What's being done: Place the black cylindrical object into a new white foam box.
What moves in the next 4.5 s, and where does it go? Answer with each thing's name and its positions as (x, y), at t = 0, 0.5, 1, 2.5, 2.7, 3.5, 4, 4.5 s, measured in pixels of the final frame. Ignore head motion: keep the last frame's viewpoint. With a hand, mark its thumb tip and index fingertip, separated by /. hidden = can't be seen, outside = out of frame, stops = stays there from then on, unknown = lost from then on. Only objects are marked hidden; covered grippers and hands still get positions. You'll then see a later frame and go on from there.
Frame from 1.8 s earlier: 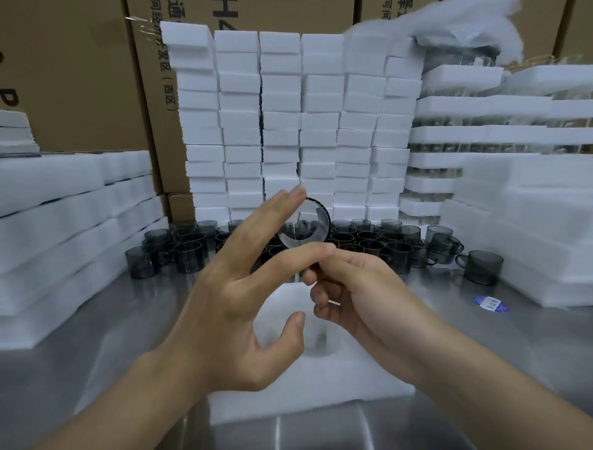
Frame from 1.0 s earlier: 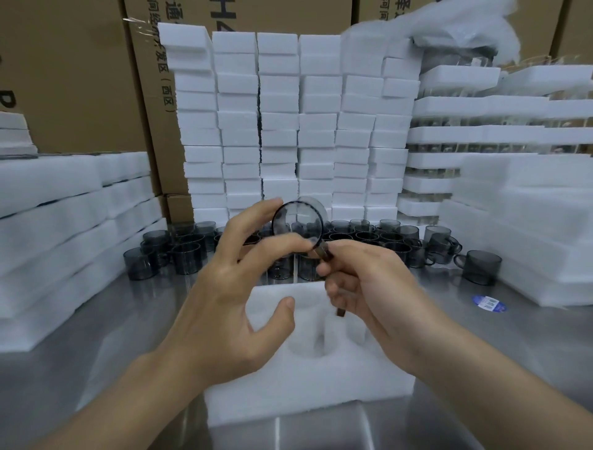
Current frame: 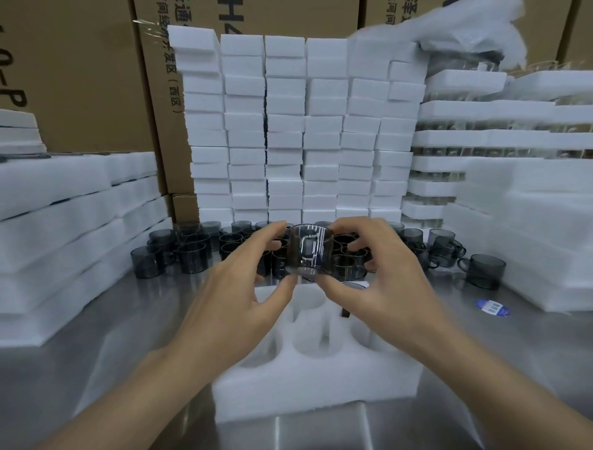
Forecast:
smoky black glass cup: (309, 250) (314, 272) (295, 250) (315, 270) (322, 267) (337, 280) (315, 296) (308, 302)
white foam tray with six slots: (316, 351) (316, 351) (316, 351) (316, 351) (316, 351) (318, 348) (327, 373) (326, 374)
left hand: (296, 278)/(290, 222) (300, 296)/(308, 225) (305, 279)/(292, 229) (311, 291)/(301, 238) (294, 282)/(297, 243) (282, 289)/(293, 281) (294, 292)/(293, 299) (293, 290)/(292, 300)
right hand: (320, 277)/(328, 234) (303, 300)/(302, 247) (316, 279)/(321, 239) (325, 259)/(322, 257) (334, 258)/(335, 251) (321, 269)/(341, 247) (302, 294)/(313, 266) (295, 311)/(301, 268)

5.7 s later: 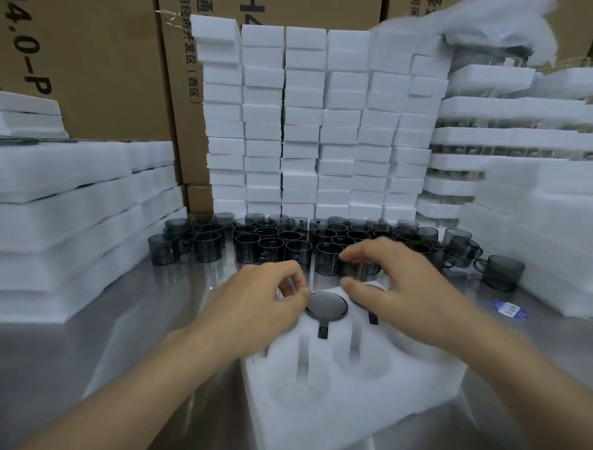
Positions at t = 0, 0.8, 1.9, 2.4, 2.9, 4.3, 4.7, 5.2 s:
smoky black glass cup: (271, 251) (271, 251) (258, 265) (265, 222) (277, 213) (317, 221) (350, 234) (341, 243)
white foam tray with six slots: (345, 364) (361, 342) stops
left hand: (309, 286)/(305, 290) (251, 284)/(276, 261) (277, 270)/(246, 244) (282, 251)/(252, 209) (300, 244)/(265, 195) (281, 189)/(334, 233) (342, 211)/(357, 235) (339, 222)/(351, 237)
right hand: (344, 280)/(336, 258) (376, 291)/(366, 281) (371, 288)/(356, 288) (371, 288)/(358, 290) (370, 289)/(359, 292) (367, 282)/(354, 261) (345, 269)/(360, 220) (342, 266)/(358, 231)

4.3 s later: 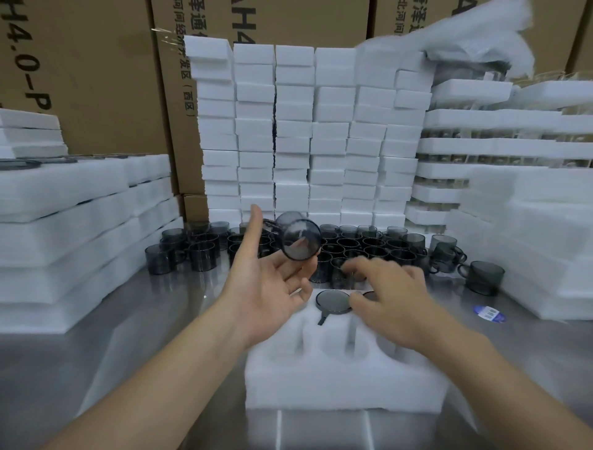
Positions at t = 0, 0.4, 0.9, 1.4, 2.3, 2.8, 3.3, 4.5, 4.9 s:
smoky black glass cup: (298, 236) (328, 247) (320, 256) (325, 256) (286, 295) (288, 295) (294, 303) (285, 292) (268, 302)
left hand: (266, 207)/(317, 245) (320, 227)/(339, 246) (320, 236)/(333, 249) (322, 239)/(328, 246) (313, 284)/(304, 270) (321, 295)/(276, 282) (309, 277)/(303, 290) (306, 288)/(303, 297) (291, 270)/(281, 300)
right hand: (350, 290)/(340, 270) (327, 279)/(341, 233) (322, 277)/(338, 243) (316, 280)/(335, 243) (334, 263)/(329, 270) (325, 277)/(329, 280) (322, 279)/(329, 284) (364, 262)/(355, 278) (383, 272)/(374, 278)

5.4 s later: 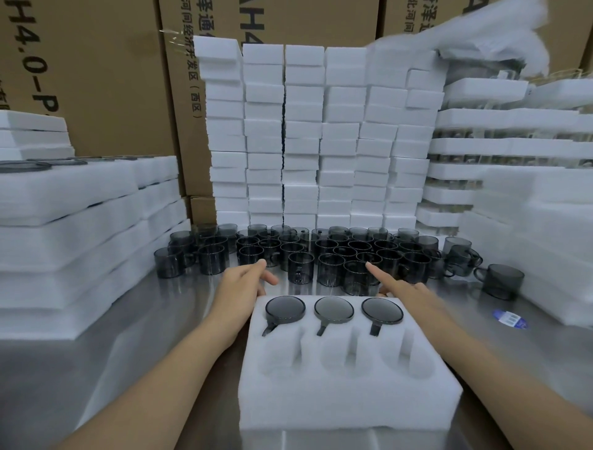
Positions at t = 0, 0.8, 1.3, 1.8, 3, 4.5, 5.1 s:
smoky black glass cup: (357, 277) (377, 281) (390, 280) (378, 197) (392, 221) (313, 295) (277, 345)
right hand: (380, 306)/(368, 257) (386, 294)/(387, 270) (398, 268)/(399, 280) (393, 217)/(385, 228) (388, 254)/(383, 258) (331, 266)/(354, 297) (300, 306)/(299, 310)

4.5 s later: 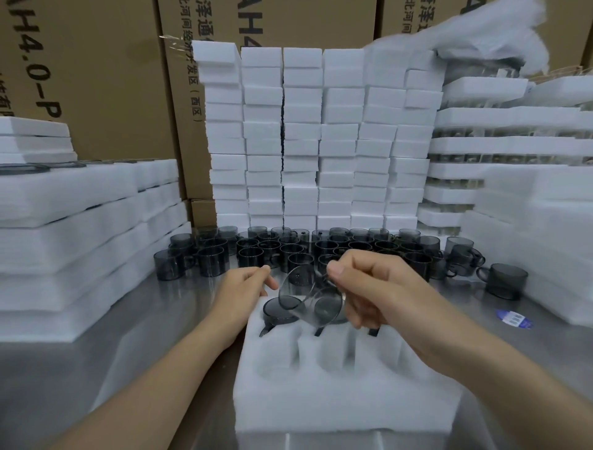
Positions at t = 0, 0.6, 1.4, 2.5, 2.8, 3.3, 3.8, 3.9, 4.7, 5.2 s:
smoky black glass cup: (310, 295) (275, 346) (278, 352) (261, 330) stops
smoky black glass cup: (367, 267) (367, 267) (367, 267) (367, 267) (367, 267) (367, 267) (384, 277) (390, 278) (403, 281) (330, 251)
left hand: (265, 265)/(276, 289) (267, 265)/(277, 289) (267, 264)/(277, 287) (254, 253)/(269, 273) (257, 254)/(270, 274) (259, 254)/(270, 275) stops
right hand: (327, 264)/(351, 296) (296, 305)/(295, 310) (281, 339)/(286, 328) (246, 335)/(260, 310) (250, 342)/(257, 310) (389, 287)/(382, 264) (371, 277)/(392, 275) (373, 272)/(392, 271) (382, 270)/(416, 269) (321, 265)/(340, 220)

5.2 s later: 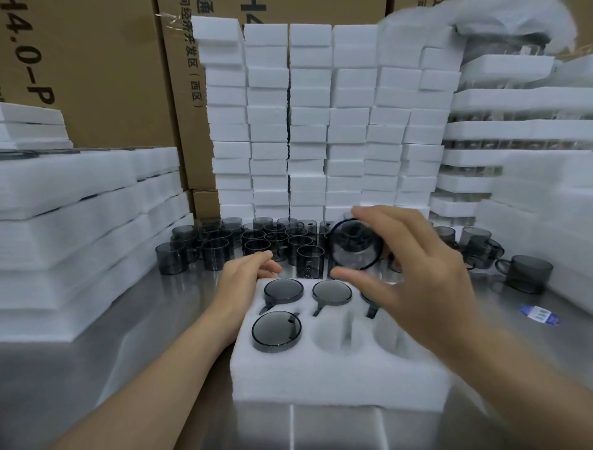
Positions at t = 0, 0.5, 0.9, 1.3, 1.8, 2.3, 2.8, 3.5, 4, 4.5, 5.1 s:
smoky black glass cup: (355, 244) (323, 249) (345, 241) (357, 240) (360, 244) (346, 249) (348, 256) (347, 280) (340, 296) (336, 320) (334, 322)
right hand: (340, 260)/(361, 209) (325, 287)/(344, 240) (357, 275)/(350, 221) (357, 267)/(369, 214) (336, 270)/(369, 222) (326, 285)/(349, 220) (326, 289)/(347, 228) (353, 267)/(344, 241) (318, 296)/(320, 269) (332, 337)/(301, 311) (303, 312)/(288, 252)

